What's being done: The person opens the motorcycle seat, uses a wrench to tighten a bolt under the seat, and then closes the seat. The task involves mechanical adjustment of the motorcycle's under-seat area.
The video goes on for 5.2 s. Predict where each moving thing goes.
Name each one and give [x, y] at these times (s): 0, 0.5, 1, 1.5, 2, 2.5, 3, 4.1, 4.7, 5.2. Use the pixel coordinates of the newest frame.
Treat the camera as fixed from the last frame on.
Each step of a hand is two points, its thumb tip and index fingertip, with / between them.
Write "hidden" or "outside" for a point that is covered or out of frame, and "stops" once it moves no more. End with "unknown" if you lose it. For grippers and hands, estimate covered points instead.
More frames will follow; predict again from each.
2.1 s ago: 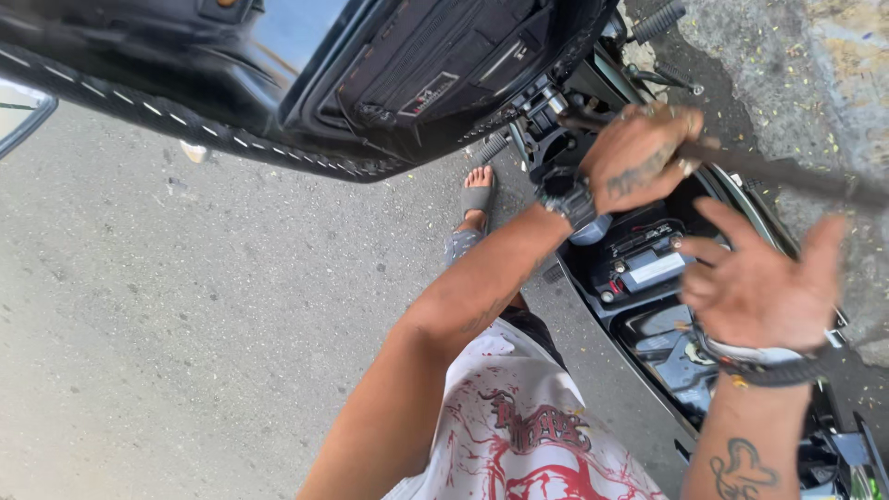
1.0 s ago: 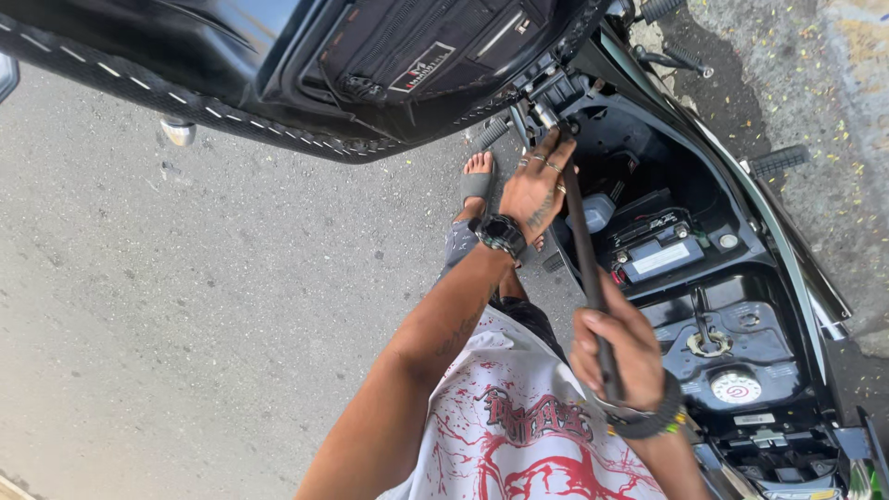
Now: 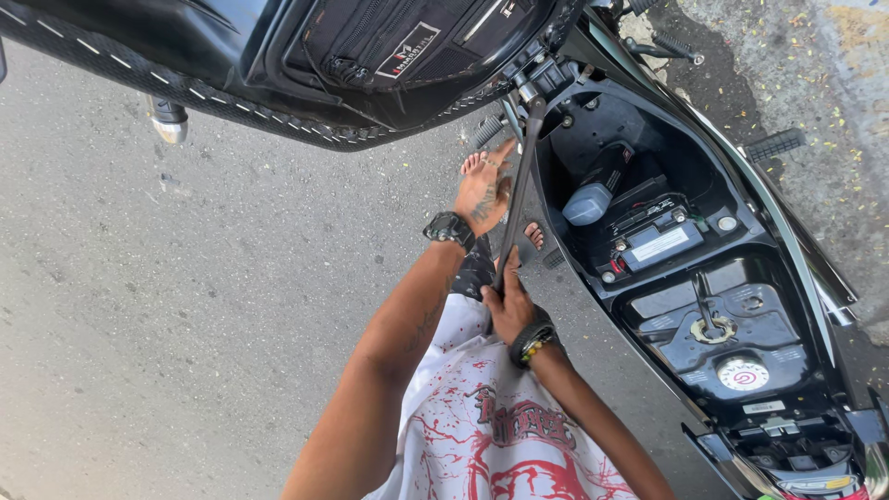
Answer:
long dark socket wrench: [515, 206] [504, 223] [513, 219] [508, 212] [533, 204] [569, 232] [550, 203] [630, 110] [507, 324] [503, 480]
black motorcycle seat: [271, 58] [271, 58] [271, 58] [280, 63] [260, 63] [268, 63] [263, 58] [255, 34] outside [695, 193]
left hand: [501, 182]/[514, 137] [540, 237]/[526, 204] [550, 224]/[536, 223] [234, 113]/[195, 71] [207, 103]/[187, 75] [323, 133]/[316, 108] [336, 128]/[319, 109] [299, 131]/[294, 121] [126, 97]/outside [527, 272]/[515, 254]
right hand: [485, 285]/[521, 245] [470, 288]/[505, 236] [460, 358]/[469, 337] [431, 333]/[473, 335] [501, 289]/[535, 307] [536, 338]/[564, 342] [493, 306]/[536, 314] [703, 93]/[703, 111] [442, 375]/[482, 396] [439, 489]/outside

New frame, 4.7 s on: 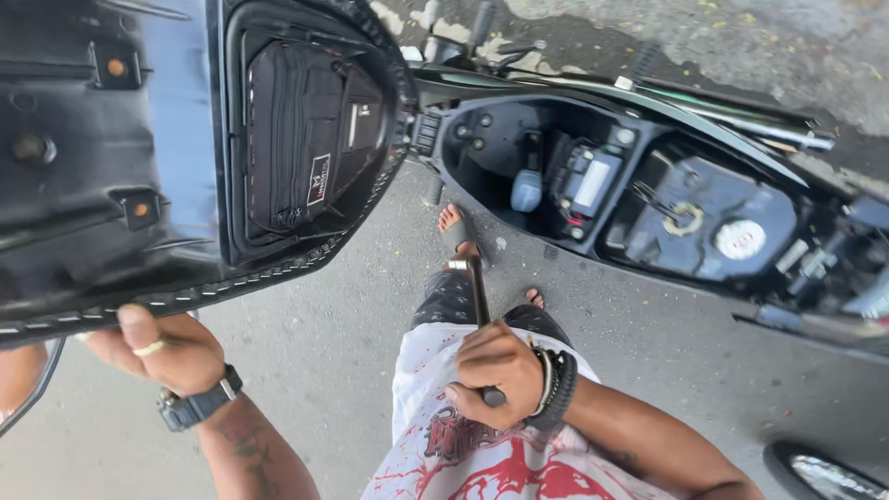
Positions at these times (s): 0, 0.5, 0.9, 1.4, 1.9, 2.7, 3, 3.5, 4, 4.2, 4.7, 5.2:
long dark socket wrench: [482, 317] [591, 464] outside outside outside outside outside outside [560, 452] [478, 460] outside [328, 495]
black motorcycle seat: [181, 153] [516, 156] [736, 239] [765, 254] [807, 320] [858, 340] [833, 326] [848, 419] outside stops
left hand: [139, 309]/[71, 274] [487, 271]/[432, 258] [601, 241]/[656, 219] [635, 235]/[688, 228] [660, 267]/[724, 245] [679, 254]/[765, 254] [676, 232]/[761, 242] [669, 271]/[736, 227] [393, 394]/[381, 389] [337, 412]/[328, 406] [312, 389]/[306, 380] [270, 403]/[273, 393]
right hand: [454, 386]/[496, 386] outside outside outside outside outside outside outside [546, 451]/[561, 466] [450, 467]/[477, 481] outside outside

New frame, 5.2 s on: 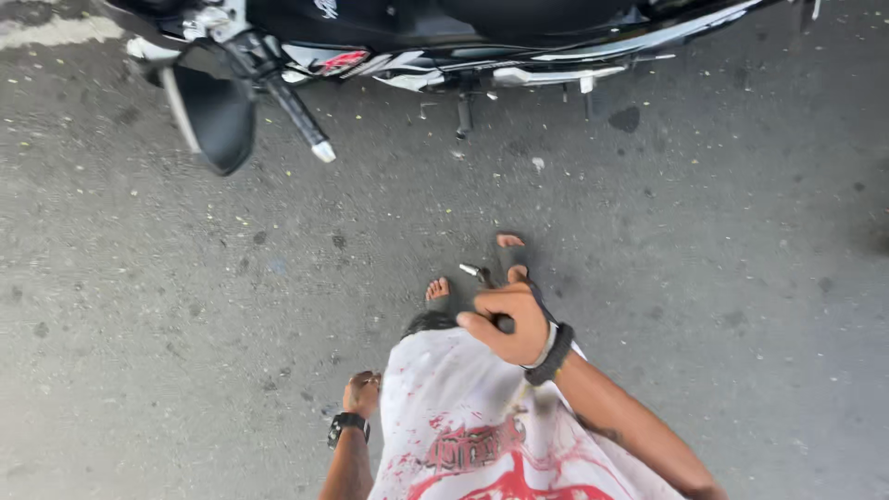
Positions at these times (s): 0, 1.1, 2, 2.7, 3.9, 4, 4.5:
long dark socket wrench: [493, 296] [536, 329] [532, 329] [512, 332] [529, 328] [534, 328] [538, 329]
left hand: [381, 365]/[378, 361] [372, 338]/[368, 338] [379, 327]/[373, 323] [365, 335]/[356, 332] [348, 373]/[349, 356] [352, 373]/[353, 357] [369, 369]/[365, 357]
right hand: [464, 321]/[499, 330] [504, 324]/[538, 341] [500, 323]/[535, 339] [475, 331]/[506, 346] [492, 329]/[522, 340] [497, 328]/[527, 340] [504, 327]/[536, 337]

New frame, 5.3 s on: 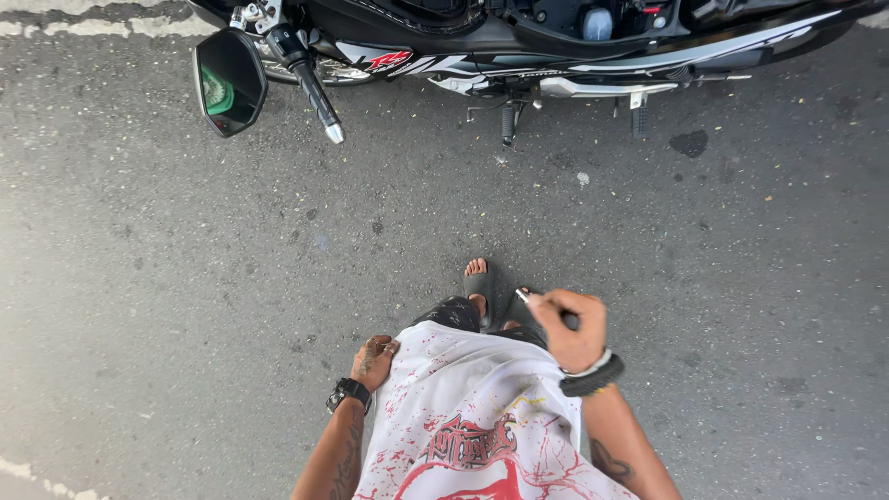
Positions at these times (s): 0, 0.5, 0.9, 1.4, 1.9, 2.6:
long dark socket wrench: [557, 311] [672, 340] [661, 353] [649, 366] [613, 364] [595, 395]
left hand: [396, 340]/[388, 336] [387, 296]/[383, 292] [389, 292]/[384, 290] [413, 275]/[411, 269] [407, 320]/[404, 320] [381, 269]/[384, 262]
right hand: [535, 297]/[546, 318] [646, 311]/[646, 332] [576, 390]/[584, 413] [615, 355]/[617, 371] [588, 359]/[604, 372] [561, 380]/[564, 400]

